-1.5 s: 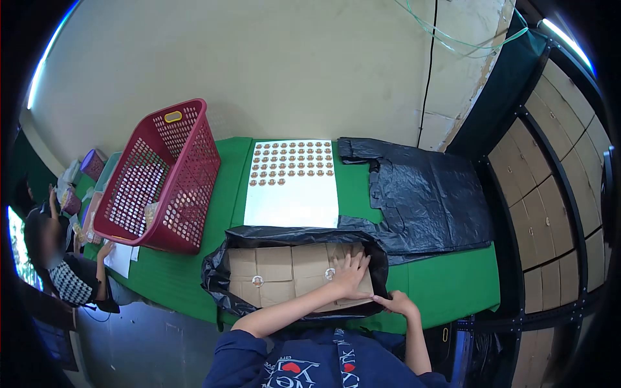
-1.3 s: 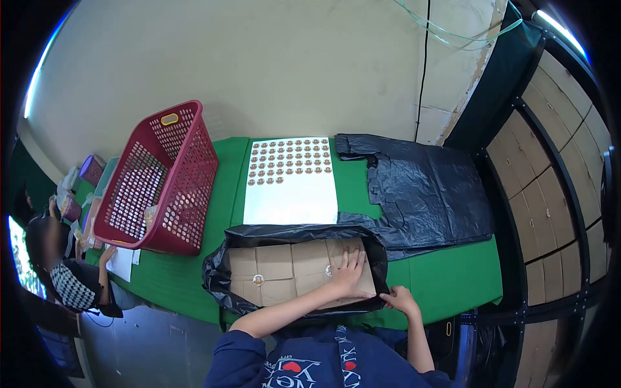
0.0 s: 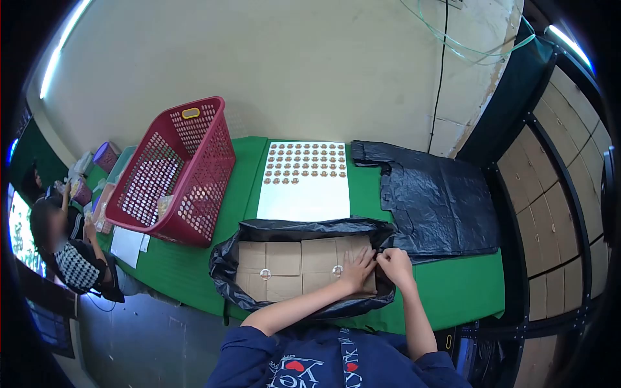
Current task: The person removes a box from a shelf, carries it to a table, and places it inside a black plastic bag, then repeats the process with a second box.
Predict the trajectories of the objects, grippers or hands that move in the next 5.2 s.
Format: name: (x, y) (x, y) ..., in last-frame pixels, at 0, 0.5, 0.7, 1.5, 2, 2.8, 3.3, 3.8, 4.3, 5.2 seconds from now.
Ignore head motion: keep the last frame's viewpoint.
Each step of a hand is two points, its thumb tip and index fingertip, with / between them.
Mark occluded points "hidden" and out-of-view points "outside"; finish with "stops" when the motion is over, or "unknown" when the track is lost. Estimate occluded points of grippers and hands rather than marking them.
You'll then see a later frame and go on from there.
left hand: (370, 290)/(375, 260) (358, 293)/(367, 272) (365, 299)/(372, 267) (363, 285)/(364, 249) (290, 301)/(296, 261) (287, 301)/(292, 258) (284, 302)/(286, 274) (276, 311)/(285, 289) (321, 332)/(329, 311) unknown
right hand: (380, 255)/(386, 260) (421, 267)/(422, 281) (411, 270)/(415, 280) (404, 247)/(409, 248) (331, 297)/(324, 263) (322, 304)/(315, 270) (330, 297)/(342, 269) (325, 373)/(340, 356) outside unknown

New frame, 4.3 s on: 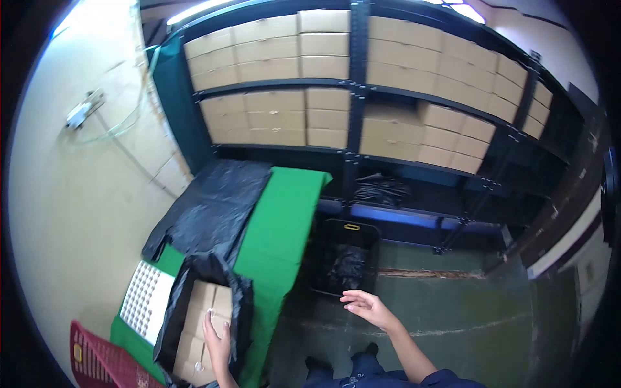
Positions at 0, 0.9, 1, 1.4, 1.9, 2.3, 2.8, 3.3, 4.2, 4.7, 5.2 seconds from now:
cardboard box with sticker: (543, 94) (543, 94) (543, 94) (543, 94) (543, 94) (543, 94) (543, 94) (543, 94) (546, 96) (558, 106) (563, 118)
left hand: (225, 325)/(208, 313) (484, 253)/(481, 235) (490, 245)/(488, 228) (511, 207)/(508, 195) (518, 180)/(516, 171) (525, 162)/(522, 152) (537, 135)/(532, 124) (536, 111)/(536, 101) (535, 117)/(538, 107) (538, 121)/(539, 107) (557, 129)/(549, 115)
right hand: (349, 308)/(344, 293) (534, 278)/(536, 269) (541, 276)/(543, 269) (550, 237)/(553, 234) (549, 199)/(551, 197) (550, 170)/(549, 166) (561, 131)/(557, 124) (552, 107)/(552, 101) (548, 102)/(552, 93) (560, 119)/(569, 115) (564, 134)/(572, 126)

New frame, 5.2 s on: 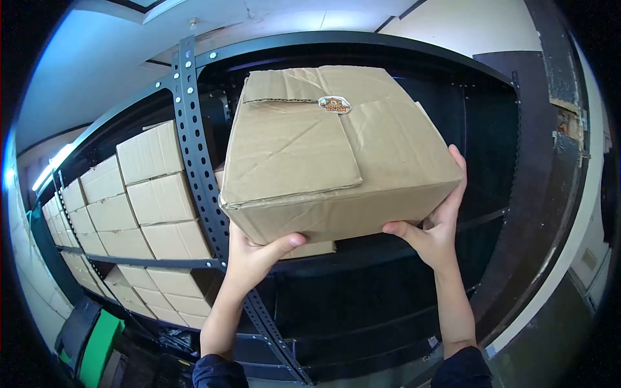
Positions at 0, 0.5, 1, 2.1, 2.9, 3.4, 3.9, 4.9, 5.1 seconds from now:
cardboard box with sticker: (338, 155) (416, 254) outside hidden hidden hidden hidden hidden hidden
left hand: (303, 240)/(264, 190) (373, 361)/(313, 325) unknown
right hand: (383, 230)/(445, 147) (490, 217)/(457, 222) (332, 359)/(300, 313) unknown

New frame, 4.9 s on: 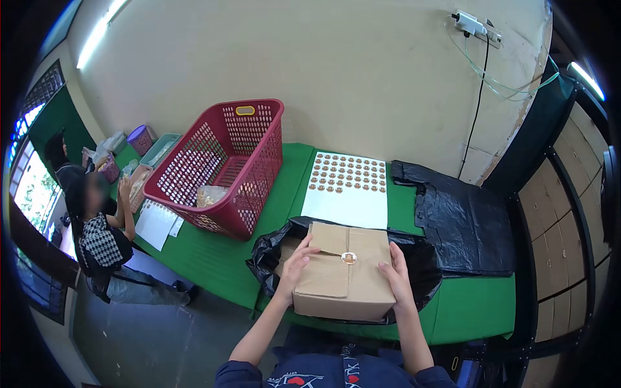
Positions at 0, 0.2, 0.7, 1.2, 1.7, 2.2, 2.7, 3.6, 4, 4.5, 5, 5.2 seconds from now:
cardboard box with sticker: (345, 270) (340, 272) (337, 264) (339, 266) (319, 256) (308, 258) (300, 256) stops
left hand: (307, 259)/(320, 252) (304, 260)/(316, 254) (306, 268)/(309, 255) (277, 277)/(263, 278) (263, 281)/(258, 281) (256, 272)/(247, 264) (347, 261)/(351, 244) (337, 258)/(337, 250) (306, 248)/(301, 228) (301, 259)/(296, 238) (294, 255)/(287, 235) (279, 239)/(275, 229)
right hand: (380, 265)/(389, 244) (371, 265)/(378, 247) (366, 265)/(376, 244) (365, 277)/(375, 262) (346, 265)/(354, 251) (334, 271)/(346, 257) (338, 272)/(343, 254) (342, 278)/(352, 259) (340, 272)/(352, 254) (316, 261)/(334, 239) (316, 266)/(323, 247) (330, 261)/(339, 240)

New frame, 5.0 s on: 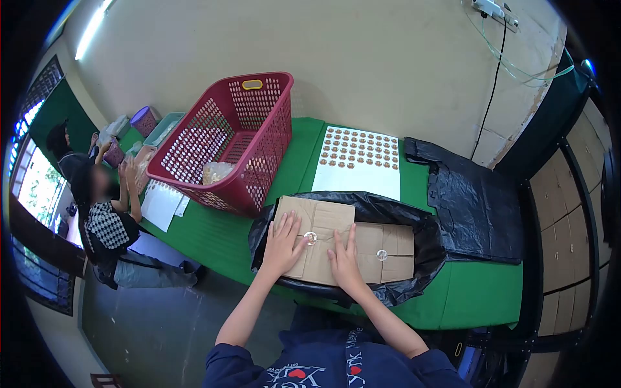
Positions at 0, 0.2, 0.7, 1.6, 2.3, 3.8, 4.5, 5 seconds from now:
left hand: (306, 240)/(298, 218) (290, 223)/(286, 212) (260, 207)/(257, 205) (275, 194)/(269, 192) (264, 189)/(252, 194) (239, 260)/(232, 271) (247, 278)/(245, 277) (316, 297)/(319, 285)
right hand: (329, 252)/(337, 231) (344, 246)/(354, 224) (404, 199)/(406, 199) (311, 219)/(313, 198) (313, 215)/(318, 200) (329, 257)/(350, 231) (425, 292)/(418, 288) (411, 299)/(409, 291)

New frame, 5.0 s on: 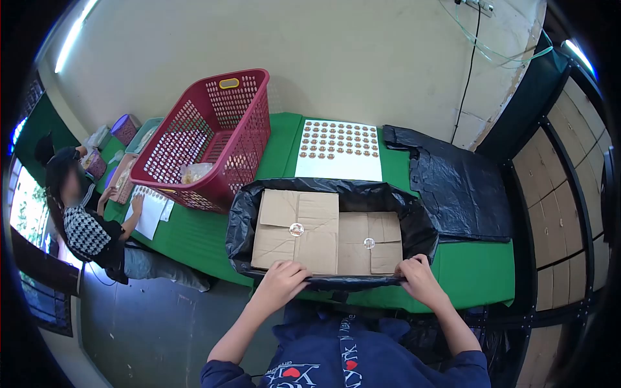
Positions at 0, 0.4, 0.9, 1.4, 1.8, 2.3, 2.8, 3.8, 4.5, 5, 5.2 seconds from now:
black plastic bag: (332, 236) (335, 238) (339, 235) (340, 237) (342, 235) (349, 228) (350, 224) (348, 228) (342, 228) (337, 236) (335, 240)
left hand: (306, 286)/(308, 274) (304, 286)/(302, 279) (327, 289)/(331, 282) (353, 242)/(355, 232) (358, 180)/(356, 178) (386, 176)/(387, 166) (396, 174)/(393, 169) (297, 175)/(293, 167) (314, 289)/(318, 282) (268, 282)/(264, 275) (256, 279)/(255, 271)
right hand: (403, 281)/(400, 273) (409, 276)/(407, 271) (431, 248)/(440, 237) (431, 232)/(435, 235) (442, 231)/(445, 233) (439, 211)/(445, 207) (438, 214)/(446, 210) (444, 209)/(447, 201) (443, 264)/(435, 266) (438, 268)/(439, 261) (423, 279)/(423, 265)

